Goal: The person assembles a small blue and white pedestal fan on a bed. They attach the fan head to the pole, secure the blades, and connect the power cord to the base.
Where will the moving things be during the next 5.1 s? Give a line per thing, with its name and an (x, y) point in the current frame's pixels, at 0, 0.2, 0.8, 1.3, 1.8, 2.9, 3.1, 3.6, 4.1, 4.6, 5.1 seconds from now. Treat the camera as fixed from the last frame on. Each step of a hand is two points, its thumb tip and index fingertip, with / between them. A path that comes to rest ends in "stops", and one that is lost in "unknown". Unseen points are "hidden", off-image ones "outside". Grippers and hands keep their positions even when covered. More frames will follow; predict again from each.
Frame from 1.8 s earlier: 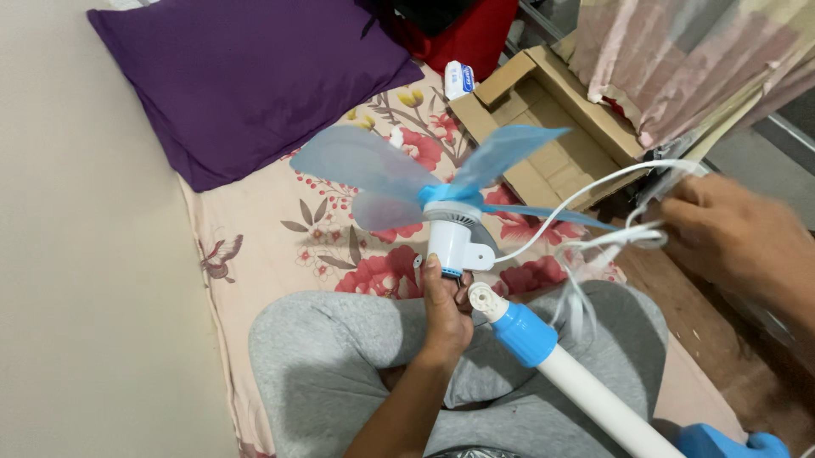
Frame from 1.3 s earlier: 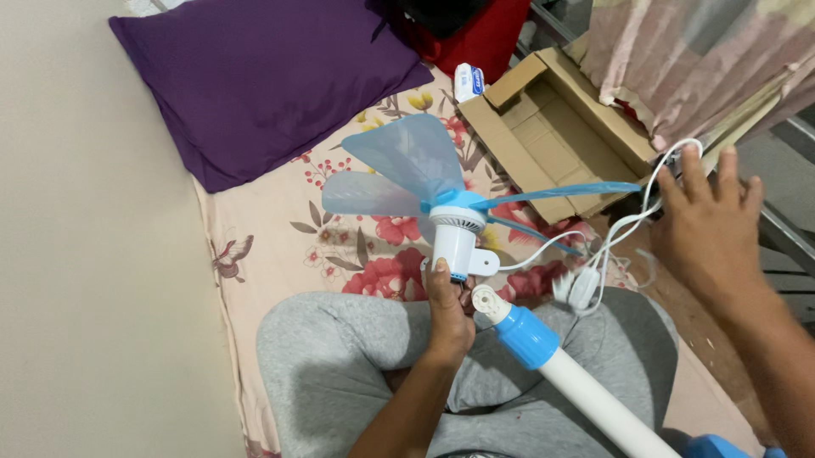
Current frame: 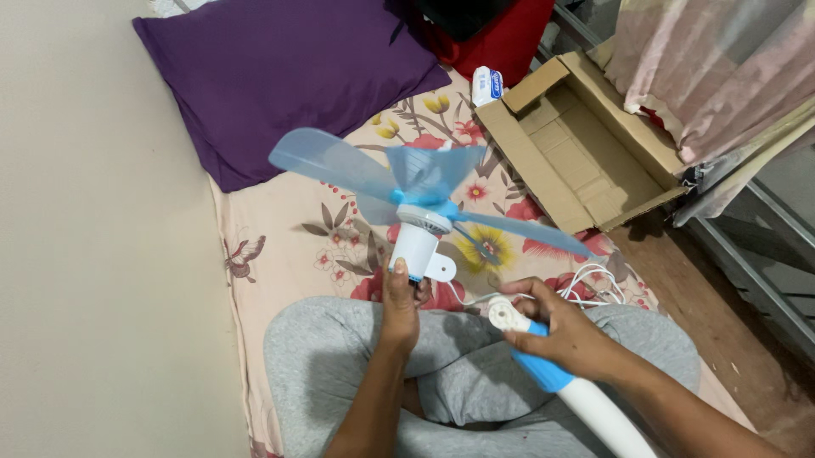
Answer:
fan head with blue blades: (424, 216) (467, 233) (499, 263) (504, 256) (495, 245) (485, 249) (483, 254) (476, 261) (488, 266) stops
white fan pole with blue collar: (579, 394) (573, 391) (575, 404) (571, 400) (564, 384) (560, 390) (557, 395) (553, 401) (569, 398) (563, 398) (576, 394)
left hand: (398, 262)/(419, 264) (428, 279)/(438, 268) (455, 301)/(467, 289) (457, 291)/(471, 280) (451, 279)/(472, 275) (466, 283)/(461, 279) (461, 289)/(455, 285) (461, 294)/(450, 291) (467, 297)/(456, 286) (470, 298)/(459, 298) (466, 288)/(457, 286)
right hand: (508, 343)/(499, 296) (501, 334)/(499, 310) (506, 319)/(495, 324) (514, 292)/(497, 299) (486, 294)/(472, 302) (502, 294)/(493, 286) (500, 291)/(487, 291) (499, 320)/(487, 317) (525, 335)/(509, 333) (510, 333)/(497, 329) (521, 324)/(504, 327)

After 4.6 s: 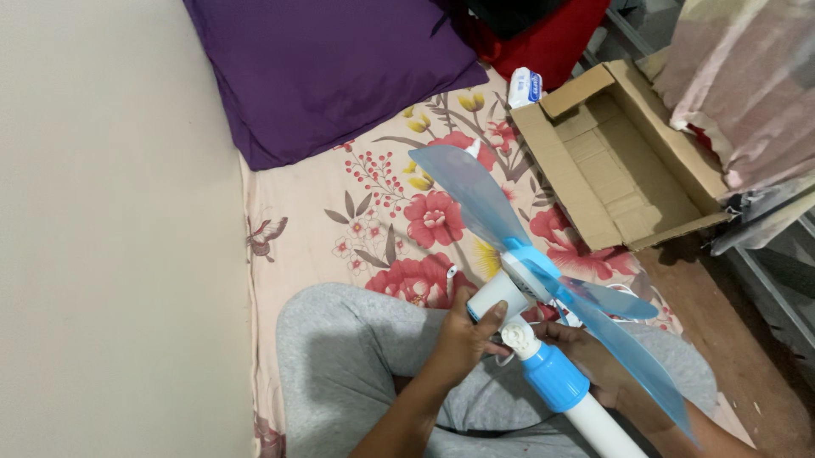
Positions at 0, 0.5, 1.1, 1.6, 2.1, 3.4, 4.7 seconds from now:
fan head with blue blades: (525, 276) (526, 270) (535, 272) (521, 274) (539, 249) (543, 227) (533, 237)
white fan pole with blue collar: (588, 416) (602, 414) (594, 417) (583, 421) (599, 382) (604, 373) (591, 377)
left hand: (502, 303)/(489, 302) (500, 293)/(488, 289) (510, 301)/(500, 295) (497, 302)/(485, 299) (516, 270)/(503, 266) (528, 257)/(509, 251) (524, 280)/(511, 267)
right hand: (536, 343)/(522, 337) (548, 335)/(529, 336) (536, 314)/(523, 309) (527, 326)/(508, 336) (538, 314)/(523, 313) (550, 264)/(532, 269) (536, 280)/(521, 283)

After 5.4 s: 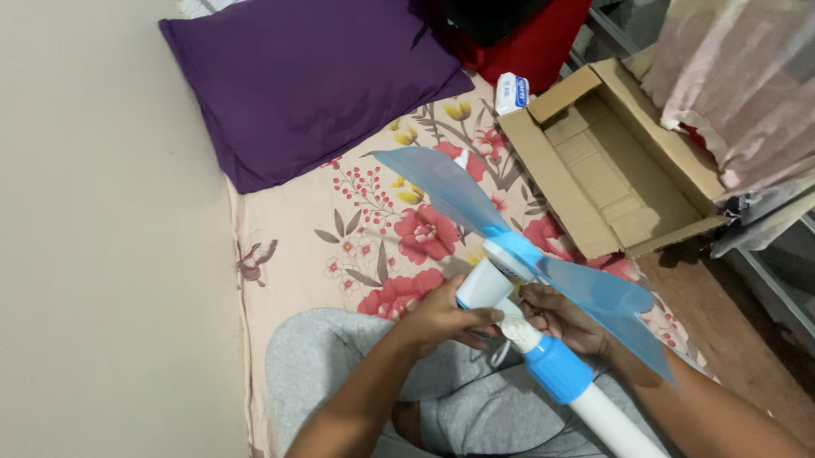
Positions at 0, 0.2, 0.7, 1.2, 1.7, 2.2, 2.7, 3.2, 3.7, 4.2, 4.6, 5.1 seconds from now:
fan head with blue blades: (508, 261) (513, 267) (510, 273) (508, 273) (493, 251) (495, 259) (488, 277) (492, 268) (481, 246) (476, 243) stops
white fan pole with blue collar: (592, 406) (597, 414) (593, 425) (580, 427) (568, 380) (565, 403) (565, 424) (551, 404) (549, 370) stops
white power cord with switch: (500, 354) (500, 354) (500, 354) (575, 329) (545, 314) (550, 320) (575, 322) stops
left hand: (497, 315)/(493, 284) (506, 319)/(504, 297) (503, 322)/(499, 310) (495, 302)/(497, 305) (478, 274)/(482, 273) (478, 285)/(484, 288) (472, 305)/(478, 297) (470, 296)/(467, 284) (463, 267)/(469, 266) (462, 262)/(464, 263) (462, 262)/(466, 265) (467, 276)/(464, 265)
right hand: (527, 288)/(522, 299) (529, 290)/(516, 303) (583, 360)/(583, 365) (567, 346)/(562, 359) (545, 306)/(537, 324) (537, 317)/(528, 333) (562, 338)/(550, 343) (530, 414)/(545, 396) (522, 375)/(530, 357) (521, 376)/(537, 361) (519, 377)/(537, 364) (522, 380)/(534, 368)

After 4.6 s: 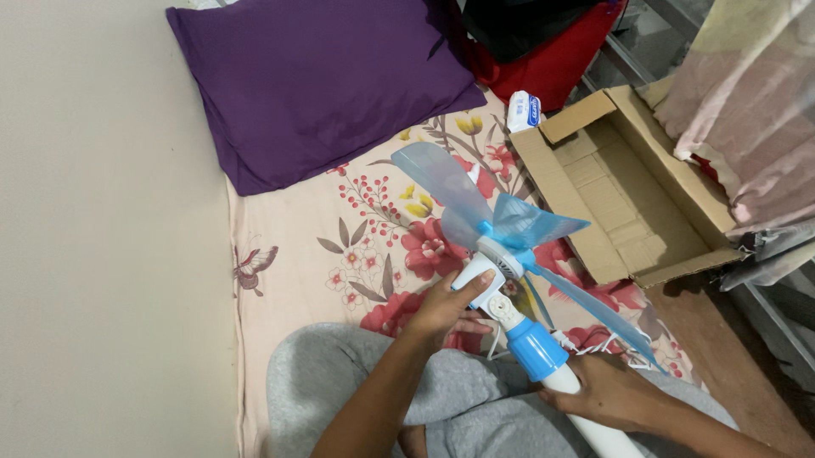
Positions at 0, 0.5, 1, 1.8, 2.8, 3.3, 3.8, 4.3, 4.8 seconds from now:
left hand: (486, 277)/(487, 279) (491, 292)/(485, 279) (494, 291)/(484, 277) (493, 296)/(485, 282) stops
right hand: (543, 398)/(559, 385) (545, 402)/(556, 389) (543, 404)/(551, 381) (547, 409)/(554, 387) (546, 409)/(556, 389) (546, 411)/(555, 391) (546, 409)/(556, 392) (571, 347)/(547, 352) (512, 292)/(503, 291)

